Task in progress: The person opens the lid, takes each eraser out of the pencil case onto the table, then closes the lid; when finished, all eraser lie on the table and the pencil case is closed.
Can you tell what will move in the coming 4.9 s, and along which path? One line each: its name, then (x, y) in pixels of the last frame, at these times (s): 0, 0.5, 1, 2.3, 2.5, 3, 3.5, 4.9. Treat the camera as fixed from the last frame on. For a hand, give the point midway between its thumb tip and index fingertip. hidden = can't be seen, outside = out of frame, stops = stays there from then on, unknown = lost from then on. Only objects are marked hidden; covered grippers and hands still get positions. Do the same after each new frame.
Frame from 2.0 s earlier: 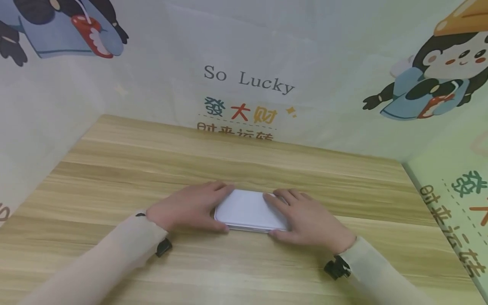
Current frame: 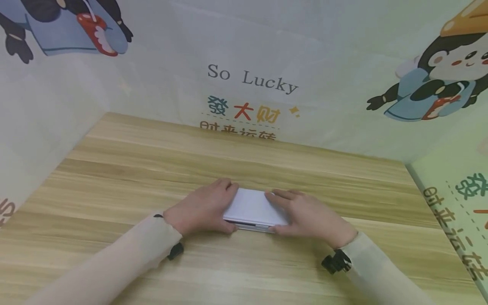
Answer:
white pencil case with hinged lid: (254, 208) (256, 206) (261, 205) (262, 194) (263, 191) (264, 186) stops
left hand: (232, 204) (229, 202) (225, 201) (223, 196) stops
right hand: (261, 206) (267, 207) (281, 210) (291, 193) (292, 186) (298, 172) (294, 171) (269, 192)

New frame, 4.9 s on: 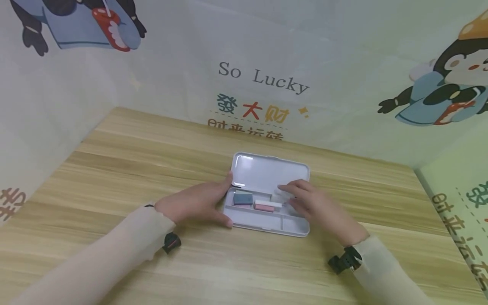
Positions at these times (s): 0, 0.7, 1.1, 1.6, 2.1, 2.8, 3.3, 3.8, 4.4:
small white eraser: (278, 198) hidden hidden hidden hidden (290, 192) (319, 175) (329, 176) (330, 177)
right hand: (276, 192) (269, 198) (270, 198) (269, 197) (270, 196) (284, 188) (309, 174) (319, 173) (319, 173)

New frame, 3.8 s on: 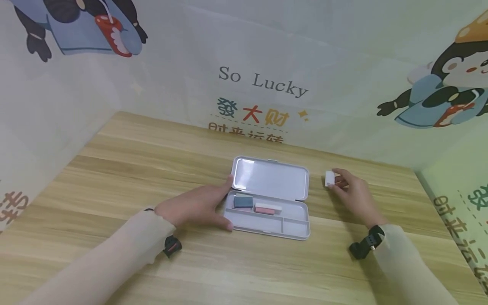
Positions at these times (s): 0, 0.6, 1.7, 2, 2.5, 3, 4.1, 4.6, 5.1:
right hand: (319, 176) (320, 176) (320, 178) (320, 177) (323, 170) (290, 177) (259, 204) stops

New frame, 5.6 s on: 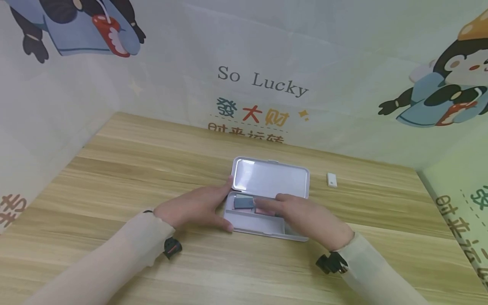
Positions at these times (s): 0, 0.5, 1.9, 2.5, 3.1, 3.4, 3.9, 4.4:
long white eraser: hidden (275, 200) (345, 181) (351, 184) stops
right hand: (257, 204) (269, 196) (334, 179) (339, 180) stops

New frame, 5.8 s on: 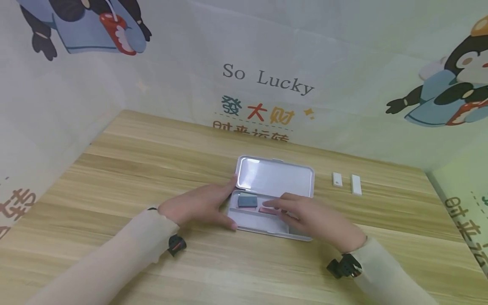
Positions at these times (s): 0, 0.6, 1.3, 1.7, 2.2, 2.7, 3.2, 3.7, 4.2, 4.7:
pink eraser: (268, 210) (269, 209) (269, 207) (270, 205) (278, 203) (305, 192) (343, 188) (374, 189) stops
right hand: (263, 207) (258, 209) (261, 207) (262, 204) (269, 199) (296, 189) (330, 184) (359, 186) (363, 188) (363, 188)

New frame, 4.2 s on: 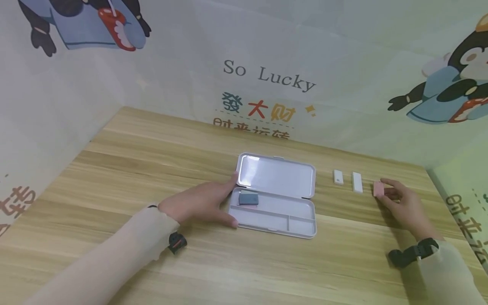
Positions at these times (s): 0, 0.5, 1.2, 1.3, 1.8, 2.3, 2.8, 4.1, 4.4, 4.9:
right hand: (363, 185) (364, 186) (364, 186) (364, 186) (365, 186) (355, 173) (310, 172) (246, 195) stops

